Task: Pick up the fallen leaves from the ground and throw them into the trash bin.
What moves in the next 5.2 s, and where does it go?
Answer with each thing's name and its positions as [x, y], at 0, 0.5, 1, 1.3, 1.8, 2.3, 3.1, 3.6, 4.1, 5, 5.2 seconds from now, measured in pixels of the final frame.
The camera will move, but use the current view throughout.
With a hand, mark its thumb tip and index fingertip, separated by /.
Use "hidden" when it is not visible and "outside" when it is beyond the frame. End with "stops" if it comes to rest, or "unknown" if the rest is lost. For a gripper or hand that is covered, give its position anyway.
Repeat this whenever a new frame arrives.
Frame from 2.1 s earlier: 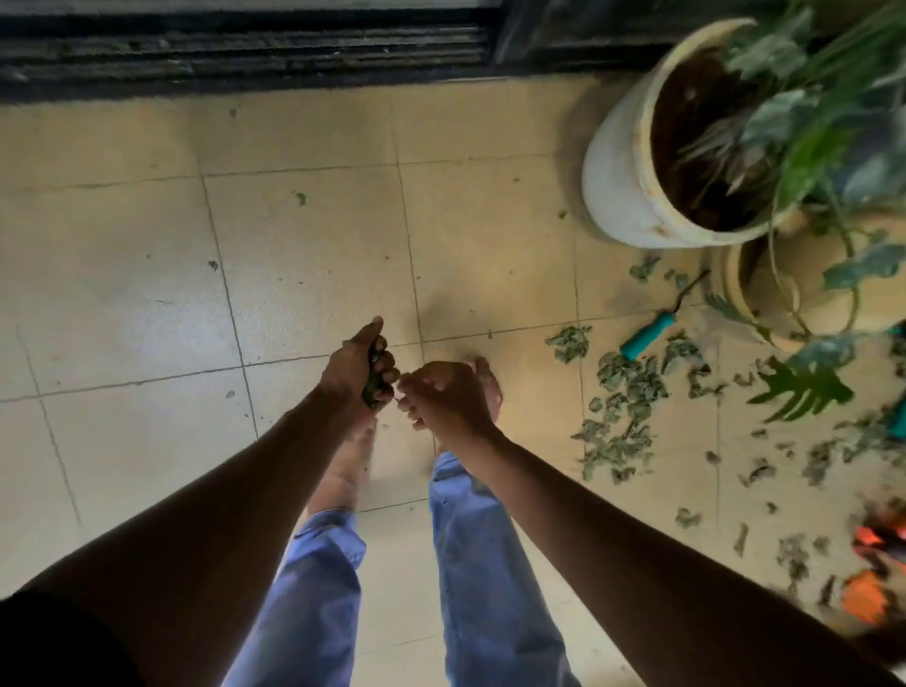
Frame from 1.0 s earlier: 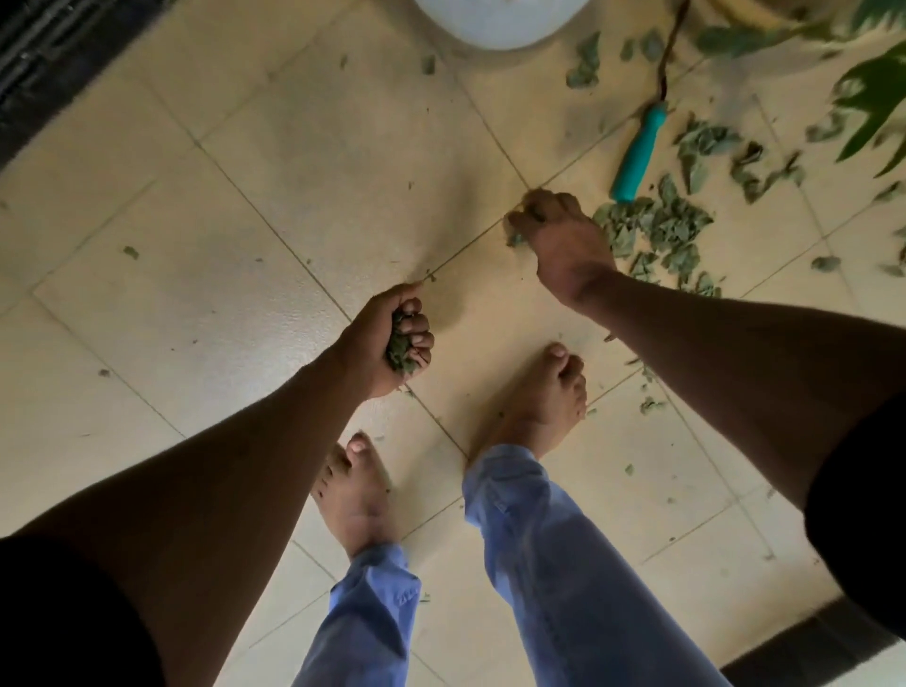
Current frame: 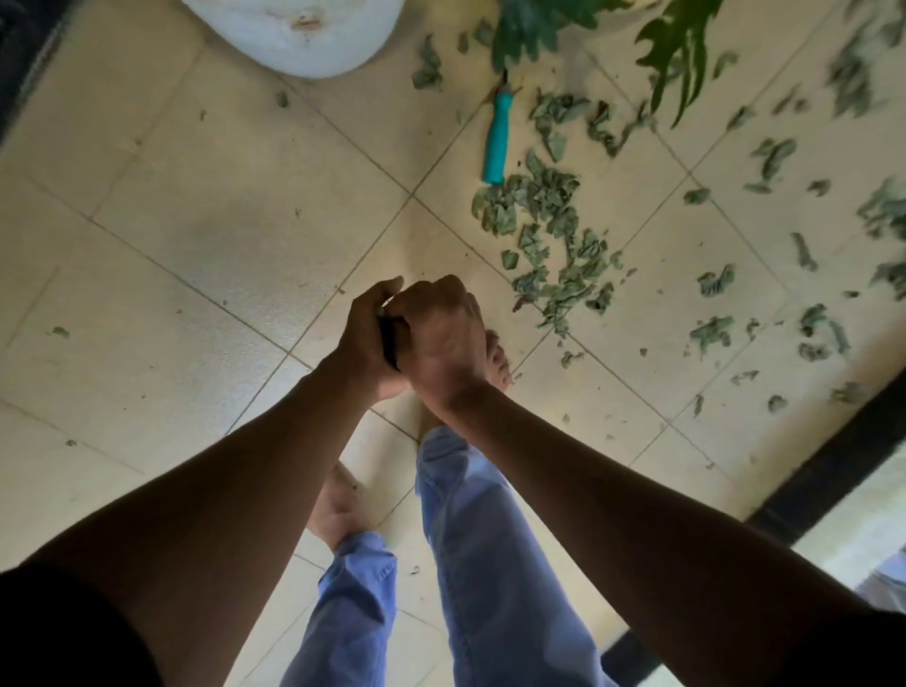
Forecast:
bunch of dry green leaves: [389, 340] [443, 319] [417, 343] [424, 342] [437, 338] [450, 324] [456, 336] [445, 327] [439, 324] [425, 333] [438, 340]
left hand: [407, 294]/[444, 299] [460, 285]/[446, 297] [439, 310]/[424, 319] [443, 310]/[429, 320] [453, 294]/[475, 316] [469, 290]/[466, 305] [476, 304]/[484, 316] [461, 297]/[477, 311] [457, 295]/[449, 303] [454, 303]/[443, 307] [464, 310]/[459, 316]
right hand: [408, 317]/[391, 316] [528, 308]/[505, 265] [530, 296]/[518, 277] [515, 295]/[504, 285] [451, 319]/[440, 311] [516, 311]/[507, 288] [509, 323]/[506, 312] [472, 318]/[463, 314] [504, 303]/[504, 287] [570, 316]/[565, 286] [574, 309]/[564, 301]

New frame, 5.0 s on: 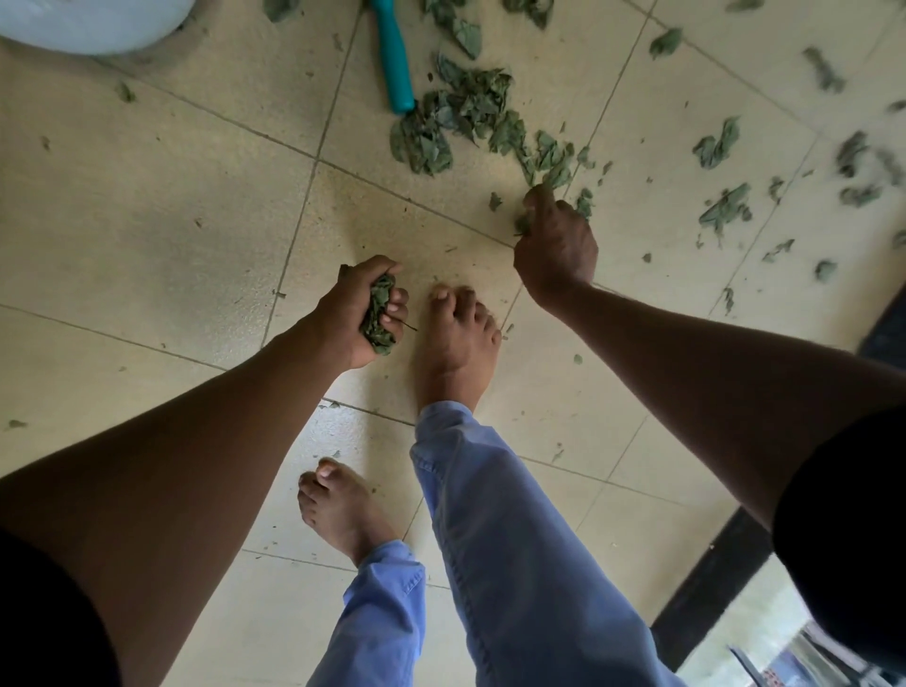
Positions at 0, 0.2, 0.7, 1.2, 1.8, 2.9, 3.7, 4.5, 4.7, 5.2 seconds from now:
bunch of dry green leaves: [378, 313] [393, 316] [412, 321] [404, 337] [396, 336] outside outside outside outside hidden
left hand: [402, 269]/[388, 277] [416, 273]/[408, 282] [446, 279]/[446, 294] [440, 297]/[441, 304] [427, 302]/[417, 313] outside outside outside outside [269, 567]/[303, 533]
right hand: [546, 241]/[530, 207] [549, 231]/[535, 226] [569, 232]/[563, 231] [575, 302]/[572, 286] [570, 307]/[552, 299] outside outside outside outside [333, 476]/[352, 478]

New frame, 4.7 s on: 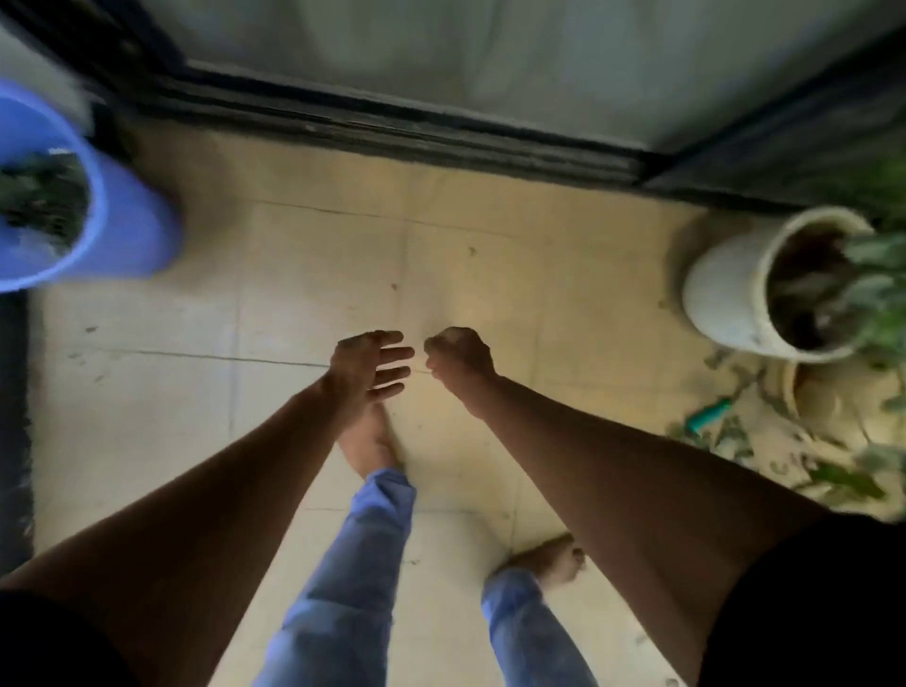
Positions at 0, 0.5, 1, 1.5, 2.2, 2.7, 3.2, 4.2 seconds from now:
bunch of dry green leaves: [725, 439] [725, 439] [725, 439] [725, 439] [725, 439] [725, 439] [671, 481] [693, 494]
left hand: [384, 342]/[407, 343] [637, 508]/[625, 507] [779, 605]/[761, 602] [767, 554]/[748, 554] [668, 504]/[663, 509] [692, 490]/[689, 517] [690, 478]/[702, 490] [696, 486]/[707, 498]
right hand: [431, 348]/[426, 363] [659, 512]/[642, 514] [744, 625]/[734, 618] [750, 598]/[744, 574] [682, 518]/[679, 492] [696, 519]/[707, 513] [754, 510]/[743, 489] [725, 511]/[726, 507]

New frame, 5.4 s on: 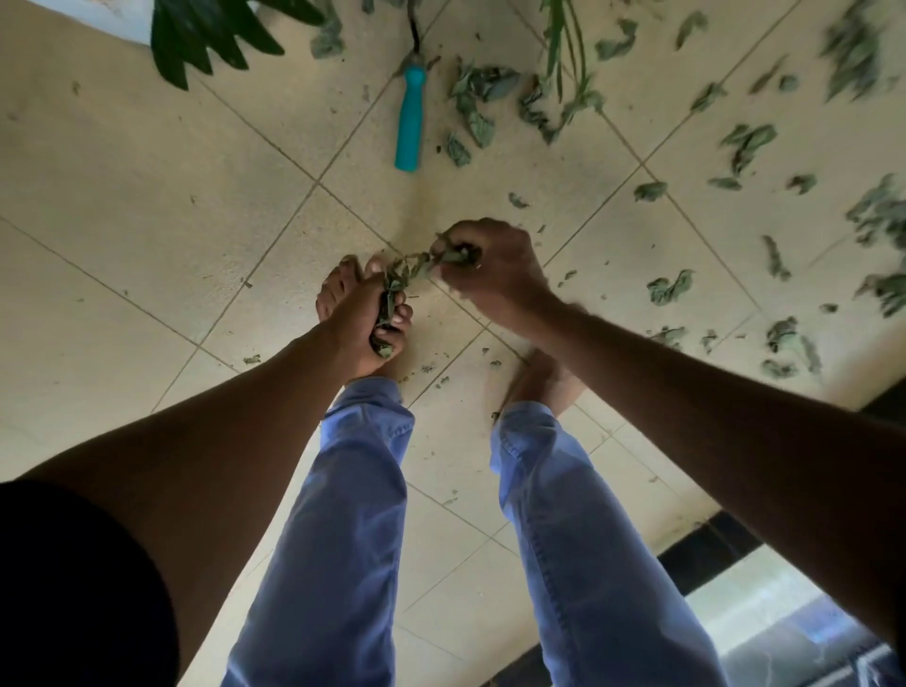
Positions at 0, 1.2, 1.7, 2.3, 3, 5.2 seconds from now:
bunch of dry green leaves: [395, 297] [433, 296] [431, 293] [414, 310] [405, 281] [292, 292]
left hand: [390, 272]/[400, 295] [441, 258]/[452, 262] [445, 262]/[442, 276] [445, 264]/[432, 293] [431, 246]/[426, 259] [301, 250]/[297, 259]
right hand: [443, 267]/[442, 258] [464, 294]/[442, 272] [473, 247]/[459, 238] [434, 317]/[426, 316] [469, 257]/[450, 246] [327, 72]/outside

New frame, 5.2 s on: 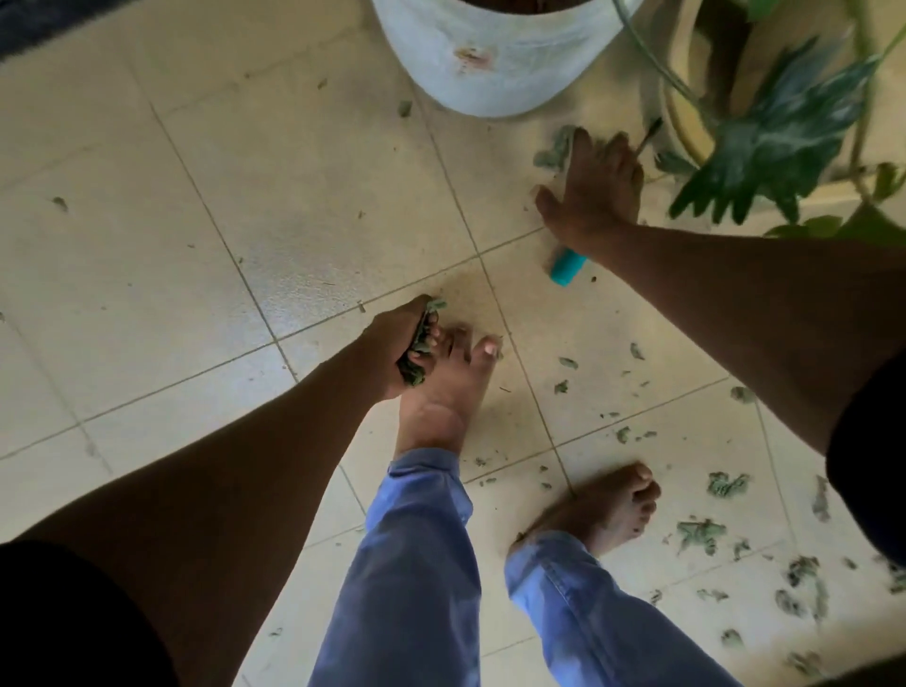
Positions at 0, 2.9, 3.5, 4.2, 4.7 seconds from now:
bunch of dry green leaves: [420, 343] [591, 359] [621, 396] [646, 384] [616, 380]
left hand: [446, 309]/[446, 319] [604, 335]/[602, 342] [626, 365]/[652, 383] [664, 355]/[666, 370] [641, 352]/[633, 366]
right hand: [547, 184]/[592, 127] [661, 475]/[663, 473] [633, 397]/[641, 383] [728, 366]/[713, 345] [705, 303]/[707, 280]

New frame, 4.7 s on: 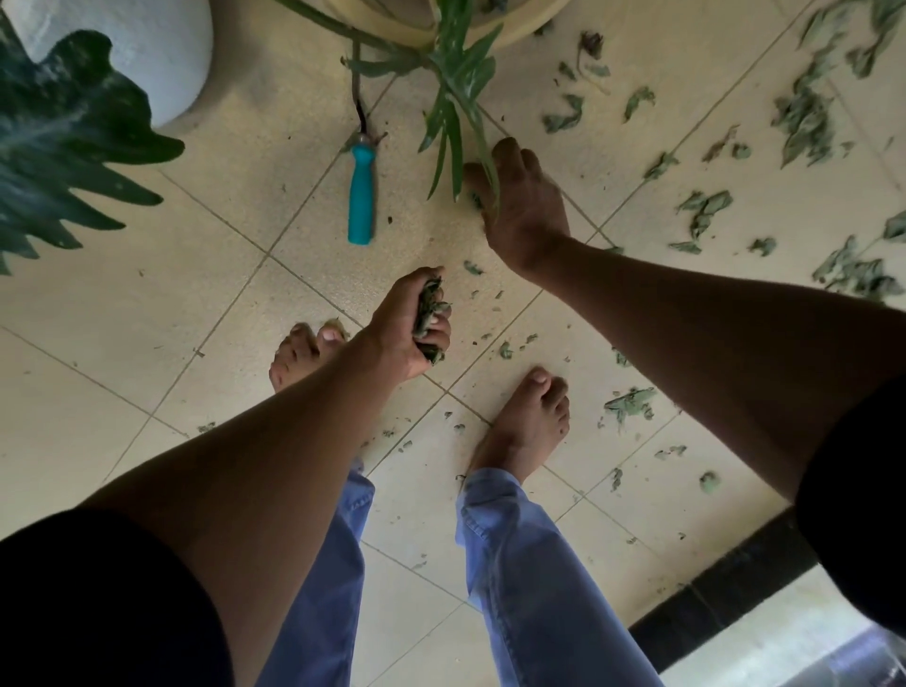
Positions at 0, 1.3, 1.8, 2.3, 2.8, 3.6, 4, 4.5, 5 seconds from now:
bunch of dry green leaves: [429, 317] [398, 367] [376, 371] [359, 374] [393, 399] [451, 450] [520, 424] [533, 439] [580, 455]
right hand: [494, 191]/[489, 164] [417, 362]/[408, 360] [467, 321]/[450, 273] [430, 337]/[411, 326] [434, 385]/[424, 378] [503, 444]/[486, 436] [614, 430]/[628, 404] [630, 426]/[617, 413] [603, 455]/[602, 451]

